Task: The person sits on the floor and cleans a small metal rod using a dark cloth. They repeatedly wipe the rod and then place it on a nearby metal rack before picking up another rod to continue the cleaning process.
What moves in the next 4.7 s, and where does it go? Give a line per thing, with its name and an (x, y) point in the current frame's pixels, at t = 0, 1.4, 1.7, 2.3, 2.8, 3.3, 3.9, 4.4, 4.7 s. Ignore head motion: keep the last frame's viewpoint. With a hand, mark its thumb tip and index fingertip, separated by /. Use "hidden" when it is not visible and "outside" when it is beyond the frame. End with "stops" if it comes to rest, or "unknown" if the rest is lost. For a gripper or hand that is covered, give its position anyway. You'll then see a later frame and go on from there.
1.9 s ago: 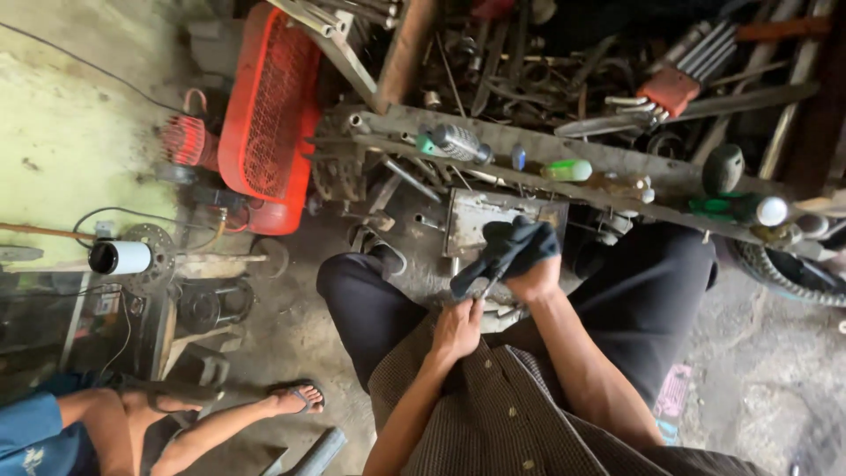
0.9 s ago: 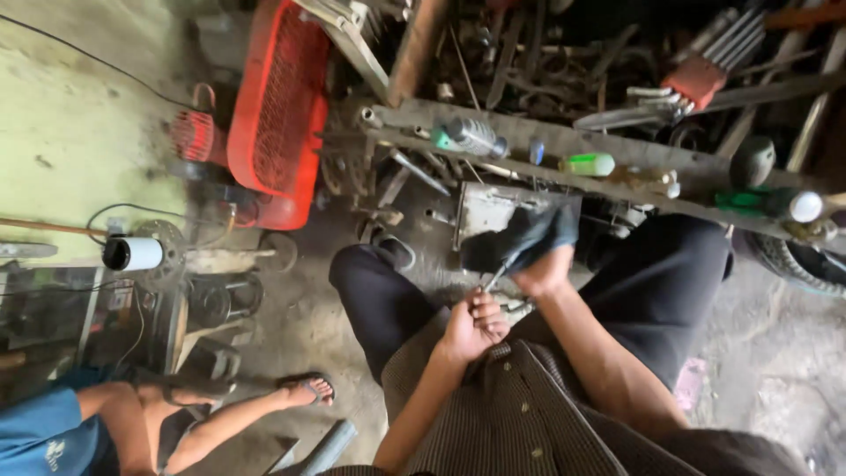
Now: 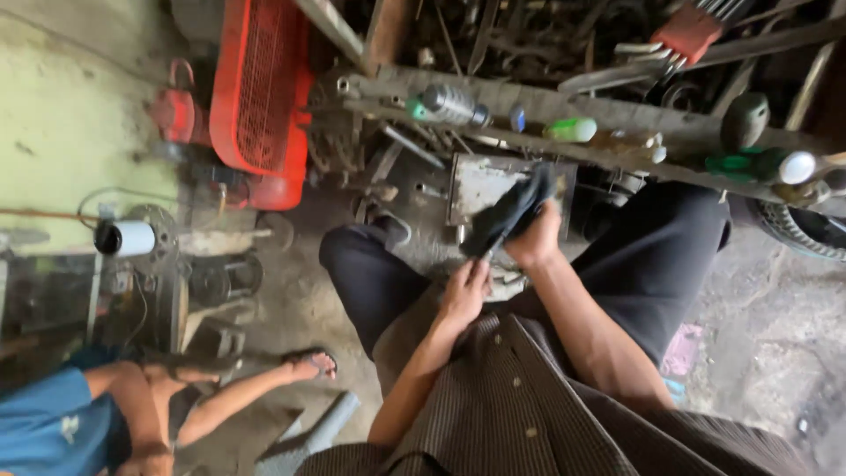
dark blue cloth: (509, 213) (477, 215) (474, 221) (485, 221) (506, 206) (473, 218) (475, 225) (477, 227) (465, 265)
small metal rod: (490, 251) (464, 238) (492, 243) (478, 220) (493, 237) (477, 228) (466, 231) (435, 234) (433, 223)
left hand: (480, 262)/(483, 279) (453, 247)/(457, 246) (481, 264)/(478, 273) (473, 250)/(471, 262) (479, 252)/(479, 270) (464, 250)/(457, 266) (443, 252)/(437, 239) (443, 237)/(434, 232) (418, 201)/(417, 208)
right hand: (530, 191)/(512, 201) (488, 222)/(471, 214) (501, 211)/(482, 204) (505, 209)/(479, 207) (547, 189)/(500, 187) (522, 192)/(479, 197) (516, 201)/(483, 198) (472, 243)/(461, 228) (475, 246)/(465, 234)

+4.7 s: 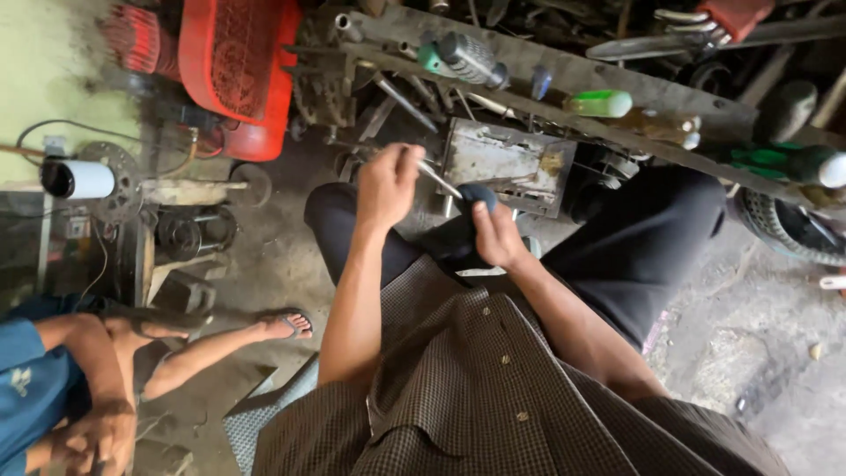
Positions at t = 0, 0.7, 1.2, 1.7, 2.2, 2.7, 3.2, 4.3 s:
dark blue cloth: (463, 225) (497, 209) (481, 200) (481, 223) (492, 221) (512, 198) (487, 215) (472, 207)
small metal rod: (435, 176) (429, 178) (438, 193) (463, 207) (472, 203) (474, 205) (481, 192) (458, 178)
left hand: (422, 149)/(418, 158) (392, 156)/(402, 167) (416, 172)/(428, 182) (452, 169)/(458, 184) (470, 170)/(471, 175) (468, 167)/(474, 165) (475, 166)/(478, 166) (450, 160)/(454, 154)
right hand: (476, 205)/(465, 192) (532, 171)/(501, 173) (521, 212)/(491, 183) (517, 227)/(490, 205) (500, 207)/(498, 197) (526, 188)/(531, 179) (498, 203)/(495, 193) (473, 183)/(484, 190)

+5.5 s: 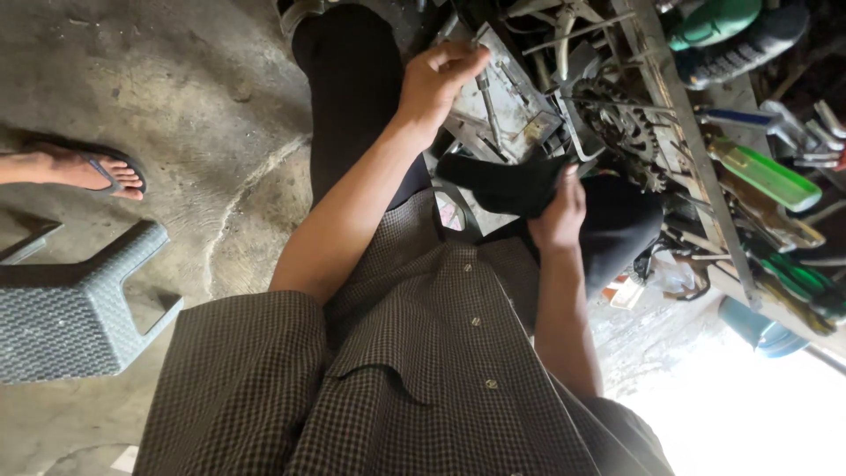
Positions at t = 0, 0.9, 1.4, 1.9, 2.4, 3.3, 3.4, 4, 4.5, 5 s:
dark blue cloth: (509, 184) (480, 165) (501, 180) (497, 176) (487, 181) (476, 181) (471, 178) (492, 169) (509, 155) (505, 149)
small metal rod: (486, 100) (505, 153) (509, 167) (501, 169) (503, 169) (489, 180) (488, 164) (523, 154) (534, 135) (501, 111)
left hand: (483, 56)/(479, 55) (519, 127)/(525, 113) (520, 134)/(537, 127) (521, 143)/(528, 129) (518, 147)/(527, 136) (510, 152)/(517, 143) (506, 156)/(507, 143) (531, 150)/(534, 138) (531, 136)/(545, 115) (505, 120)/(498, 102)
right hand: (565, 166)/(539, 171) (516, 147)/(500, 153) (537, 165)/(512, 147) (512, 167)/(492, 158) (508, 169)/(490, 167) (492, 174)/(475, 166) (487, 173)/(471, 164) (497, 159)/(479, 156) (513, 156)/(496, 154) (513, 149)/(496, 138)

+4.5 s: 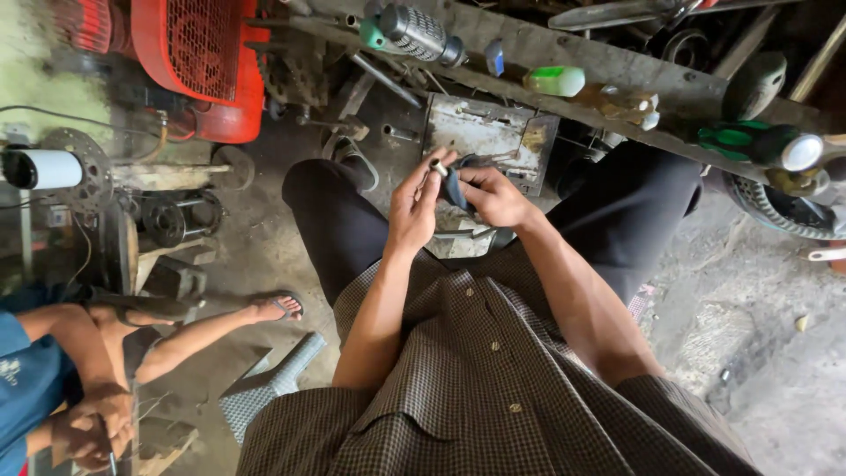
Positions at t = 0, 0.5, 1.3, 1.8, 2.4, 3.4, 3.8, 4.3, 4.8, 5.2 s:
dark blue cloth: (455, 186) (445, 185) (444, 193) (441, 193) (449, 205) (432, 197) (437, 194) (458, 173) (447, 152) (451, 156)
small metal rod: (440, 169) (424, 163) (428, 174) (424, 176) (429, 173) (396, 173) (390, 168) (430, 170) (468, 157) (463, 154)
left hand: (435, 173)/(441, 150) (429, 168)/(420, 158) (425, 179)/(429, 163) (420, 174)/(417, 169) (433, 176)/(429, 166) (386, 164)/(387, 162) (420, 177)/(432, 172) (444, 194)/(450, 195) (468, 183)/(459, 177) (457, 172)/(452, 167)
right hand: (454, 186)/(446, 191) (448, 182)/(436, 181) (446, 186)/(440, 203) (444, 193)/(443, 198) (450, 191)/(441, 198) (434, 194)/(430, 200) (438, 191)/(448, 205) (478, 147)/(444, 164) (489, 149)/(454, 152) (493, 157)/(452, 151)

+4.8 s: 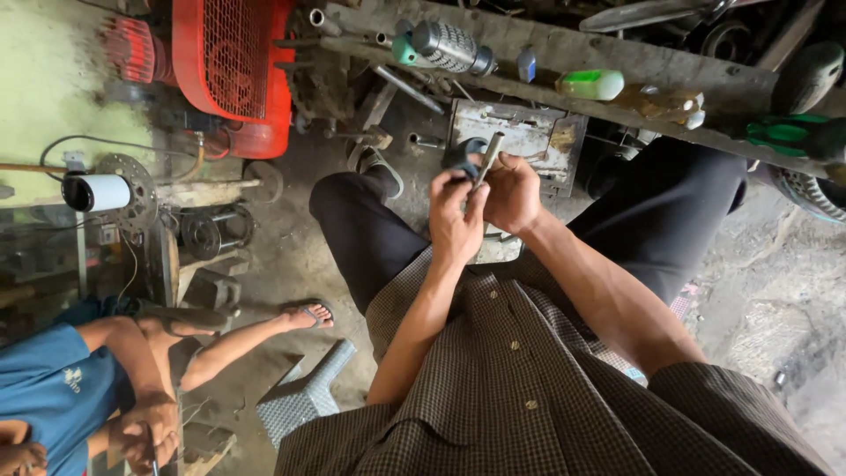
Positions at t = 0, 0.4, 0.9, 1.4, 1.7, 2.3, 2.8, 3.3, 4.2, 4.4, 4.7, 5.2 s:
dark blue cloth: (464, 159) (467, 162) (487, 191) (491, 170) (490, 209) (495, 200) (489, 208) (488, 196) (504, 190) (498, 197) stops
small metal rod: (484, 163) (479, 160) (503, 181) (456, 215) (430, 210) (434, 174) (431, 174) (421, 174) (445, 174) (441, 173) (432, 171) (421, 171)
left hand: (485, 189)/(476, 183) (474, 178)/(469, 173) (484, 198)/(484, 190) (444, 222)/(438, 216) (433, 213)/(429, 204) (438, 181)/(446, 170) (445, 181)/(448, 167) (435, 177)/(430, 169) (451, 173)/(451, 163) (448, 172)/(446, 161) (438, 171)/(431, 162) (431, 171)/(427, 161)
right hand: (505, 153)/(471, 158) (509, 161)/(468, 158) (479, 219)/(464, 214) (487, 197)/(473, 187) (492, 243)/(465, 199) (469, 214)/(467, 199) (467, 219)/(452, 200) (471, 195)/(469, 186) (470, 212)/(465, 183) (463, 202)/(465, 190) (471, 194)/(467, 182) (453, 197)/(465, 201)

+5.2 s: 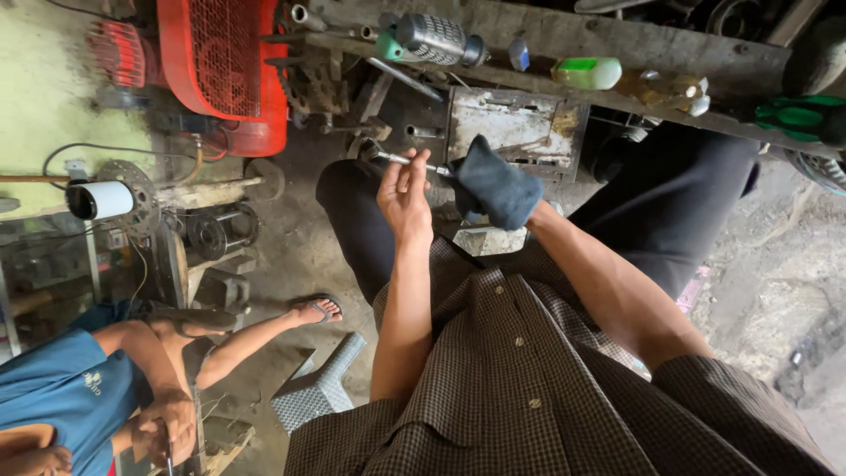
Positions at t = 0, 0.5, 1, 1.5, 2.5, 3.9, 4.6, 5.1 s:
dark blue cloth: (494, 182) (502, 174) (491, 190) (485, 160) (496, 180) (498, 182) (512, 166) (479, 198)
small metal rod: (414, 163) (419, 165) (416, 169) (424, 164) (432, 157) (420, 159) (421, 206) (440, 215)
left hand: (424, 162)/(419, 152) (406, 158)/(409, 157) (417, 165)/(415, 156) (434, 167)/(429, 155) (435, 155)/(434, 152) (415, 160)/(415, 154) (434, 203)/(433, 184) (440, 195)/(439, 180)
right hand: (448, 188)/(461, 190) (465, 177)/(469, 173) (455, 210)/(450, 183) (476, 193)/(466, 179) (479, 194)/(479, 180) (472, 199)/(474, 182) (486, 170)/(493, 166) (475, 216)/(461, 199)

